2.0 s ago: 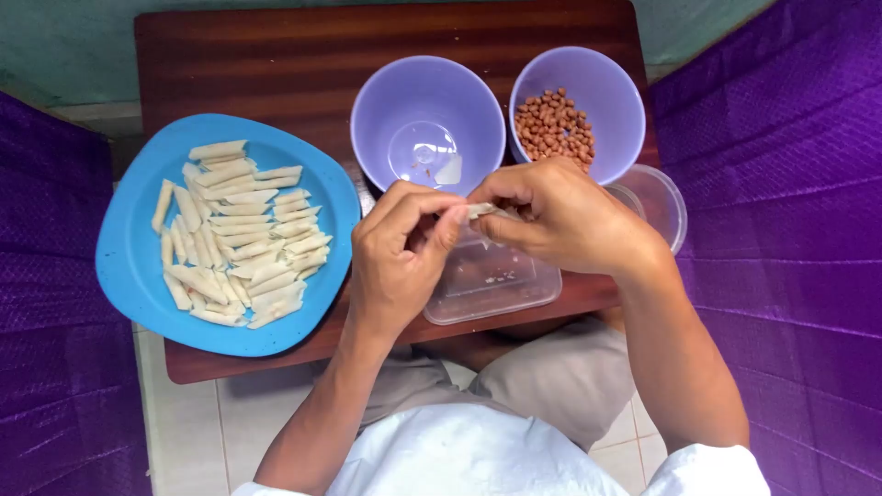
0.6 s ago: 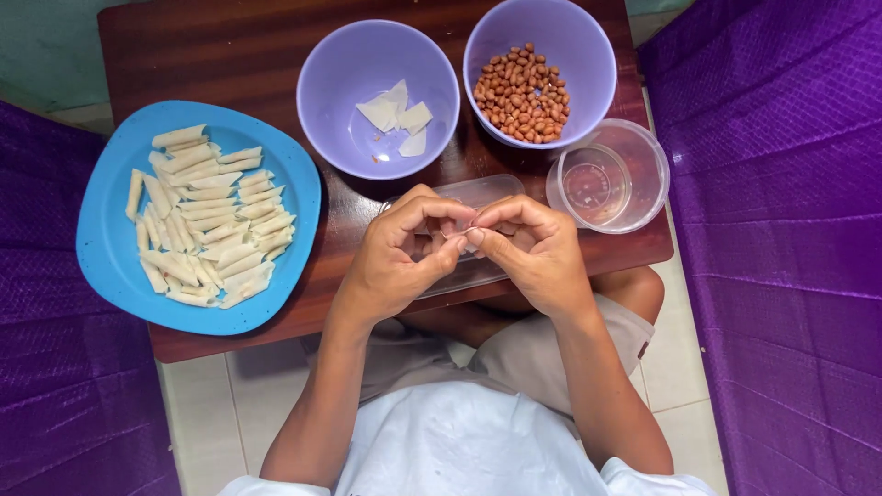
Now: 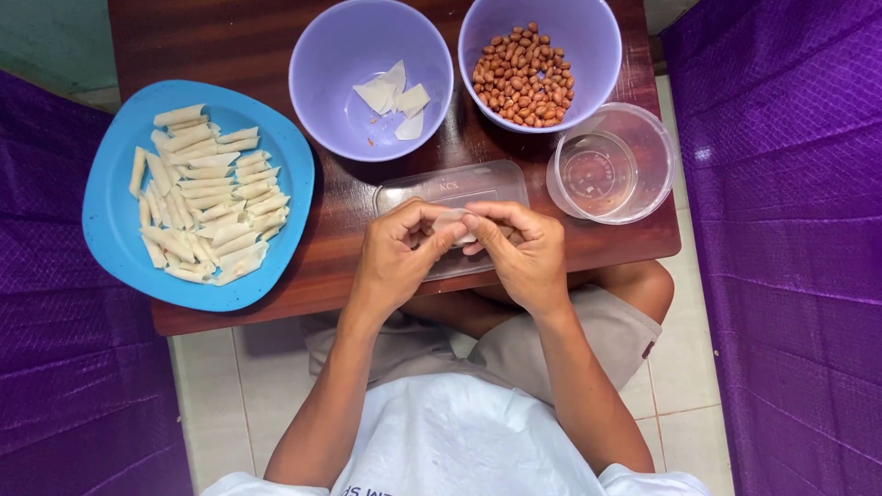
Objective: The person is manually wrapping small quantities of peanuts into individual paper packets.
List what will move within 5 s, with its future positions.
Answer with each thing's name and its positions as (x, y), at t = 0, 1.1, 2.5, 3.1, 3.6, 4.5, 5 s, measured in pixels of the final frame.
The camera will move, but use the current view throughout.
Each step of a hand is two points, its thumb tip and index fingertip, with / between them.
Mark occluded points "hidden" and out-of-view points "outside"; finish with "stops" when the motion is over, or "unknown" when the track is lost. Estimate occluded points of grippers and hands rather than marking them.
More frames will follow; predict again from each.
left hand: (463, 232)/(459, 217) (426, 217)/(434, 210) (451, 240)/(455, 219) (454, 223)/(442, 218) (452, 203)/(450, 198) (426, 222)/(430, 212) (442, 236)/(446, 227)
right hand: (468, 221)/(467, 208) (468, 221)/(477, 212) (463, 232)/(461, 230) (475, 228)/(475, 217) (484, 225)/(481, 214) (487, 233)/(495, 198) (454, 253)/(468, 204)

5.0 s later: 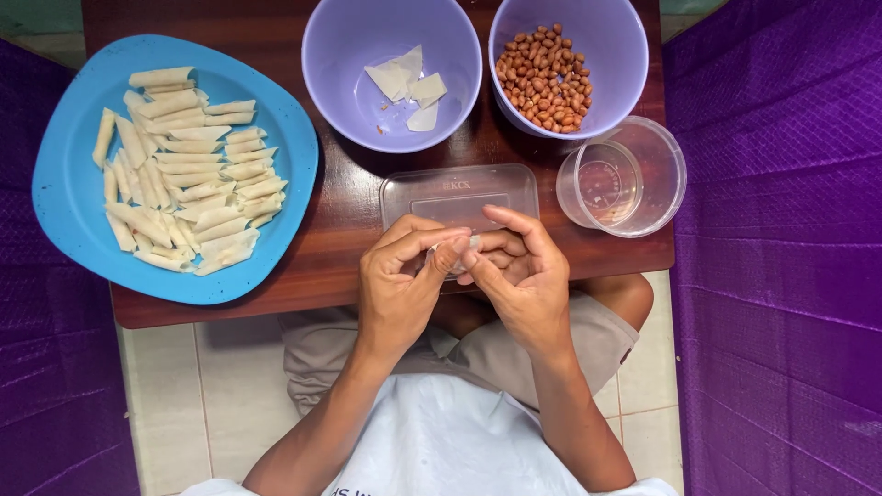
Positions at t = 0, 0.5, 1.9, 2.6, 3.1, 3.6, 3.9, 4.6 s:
small white square wrapper: (464, 247) (456, 246) (471, 219) (475, 213) (471, 220) stops
left hand: (464, 240)/(468, 231) (442, 228)/(439, 204) (441, 220)/(443, 207) (459, 211)/(464, 199) (516, 129)/(526, 117) (513, 130)/(525, 129) stops
right hand: (468, 257)/(486, 207) (484, 249)/(495, 221) (501, 221)/(498, 207) (500, 218)/(504, 220) (545, 125)/(539, 71) (641, 53)/(624, 48) (595, 79)/(585, 75) (588, 69)/(586, 72)

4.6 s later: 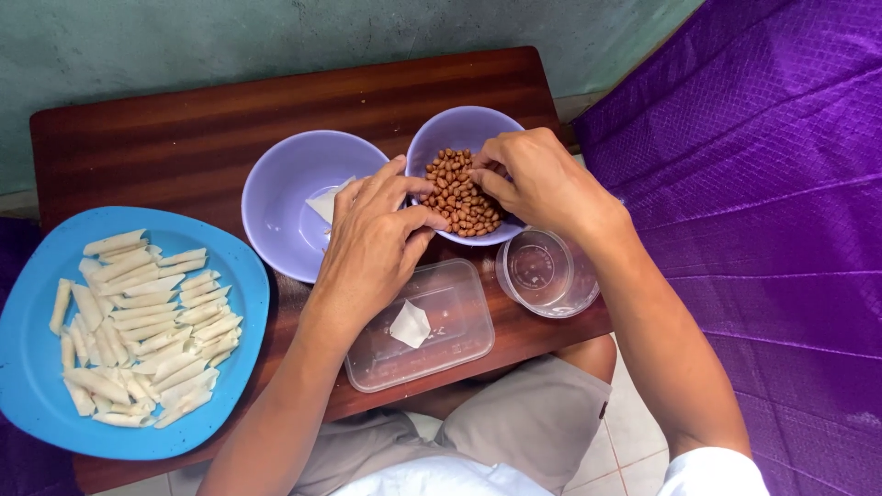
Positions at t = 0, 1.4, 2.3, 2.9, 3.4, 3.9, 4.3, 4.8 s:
left hand: (427, 234)/(439, 232) (426, 237)/(440, 233) (428, 236)/(442, 232) (423, 242)/(438, 240) (393, 338)/(399, 337) (421, 359)/(414, 338) (419, 356)/(415, 338) (418, 351)/(414, 351)
right hand: (483, 176)/(483, 177) (513, 156)/(493, 149) (481, 214)/(484, 196) (489, 202)/(477, 188) (448, 367)/(438, 363) (444, 334)/(439, 332) (437, 346)/(434, 340) (427, 356)/(419, 346)

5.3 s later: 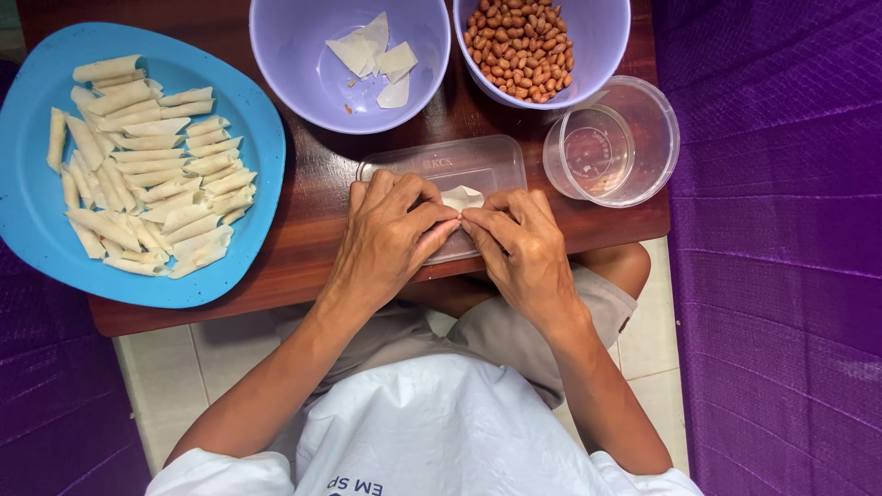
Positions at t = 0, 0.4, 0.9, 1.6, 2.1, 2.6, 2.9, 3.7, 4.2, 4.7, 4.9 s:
small white square wrapper: (462, 201) (463, 200) (465, 198) (469, 197) (471, 197) (467, 205) (469, 202) (465, 200) (470, 215) (466, 245) (462, 243)
left hand: (457, 222)/(450, 222) (459, 220)/(456, 218) (460, 218)/(459, 212) (462, 212)/(458, 210) (462, 213)/(460, 209) (465, 211)/(457, 208) (462, 211)/(458, 207) (464, 204)/(462, 197) (446, 212)/(460, 187) (455, 248)/(470, 220) (459, 254)/(468, 224)
right hand: (467, 218)/(462, 211) (468, 214)/(465, 212) (468, 214)/(466, 212) (470, 212)/(469, 209) (472, 209)/(472, 209) (471, 209)/(473, 205) (475, 206)/(474, 204) (474, 200)/(473, 198) (478, 214)/(462, 227) (467, 235)/(449, 252) (463, 230)/(455, 254)

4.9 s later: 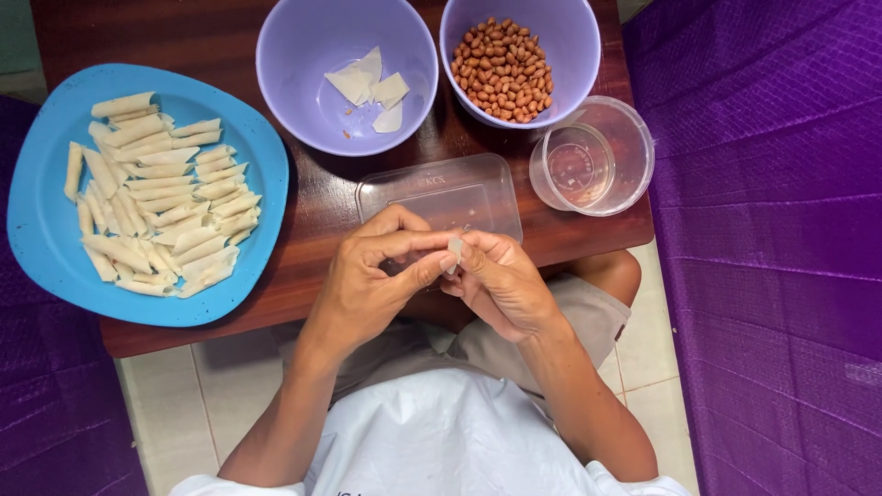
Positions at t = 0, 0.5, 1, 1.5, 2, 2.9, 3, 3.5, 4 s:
small white square wrapper: (455, 254) (462, 235) (498, 197) (518, 196) (531, 204) (527, 210) (529, 212) (536, 219) (534, 219)
left hand: (451, 262)/(457, 234) (468, 238)/(465, 232) (500, 200)/(500, 206) (519, 199)/(516, 201) (533, 204)/(530, 206) (530, 207)/(528, 211) (531, 212)/(529, 214) (537, 226)/(535, 222) (533, 226)/(527, 216)
right hand: (454, 241)/(448, 263) (474, 239)/(469, 235) (594, 208)/(572, 202) (615, 176)/(571, 180) (600, 245)/(554, 209) (592, 252)/(556, 227) (583, 231)/(576, 213) (553, 229)/(583, 188) (558, 240)/(592, 199)

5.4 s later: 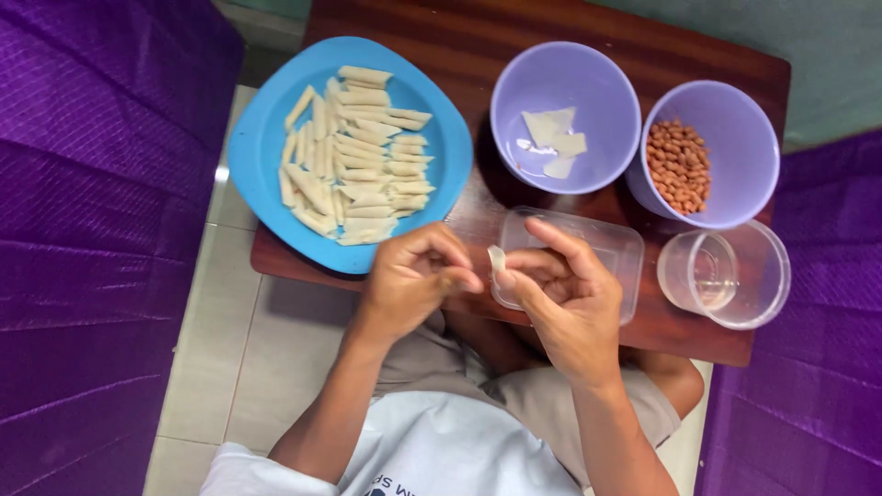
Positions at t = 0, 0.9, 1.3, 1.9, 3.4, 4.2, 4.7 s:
small white square wrapper: (542, 128) (542, 128) (542, 128) hidden (570, 271) stops
left hand: (480, 281)/(469, 269) (351, 168)/(347, 178) (502, 194)/(496, 212) (479, 176)/(493, 197) (585, 267)/(581, 258) (589, 261)/(584, 243) (589, 255)/(590, 253)
right hand: (506, 281)/(533, 225) (405, 186)/(396, 180) (560, 122)/(556, 97) (508, 132)/(509, 122) (607, 270)/(617, 255) stops

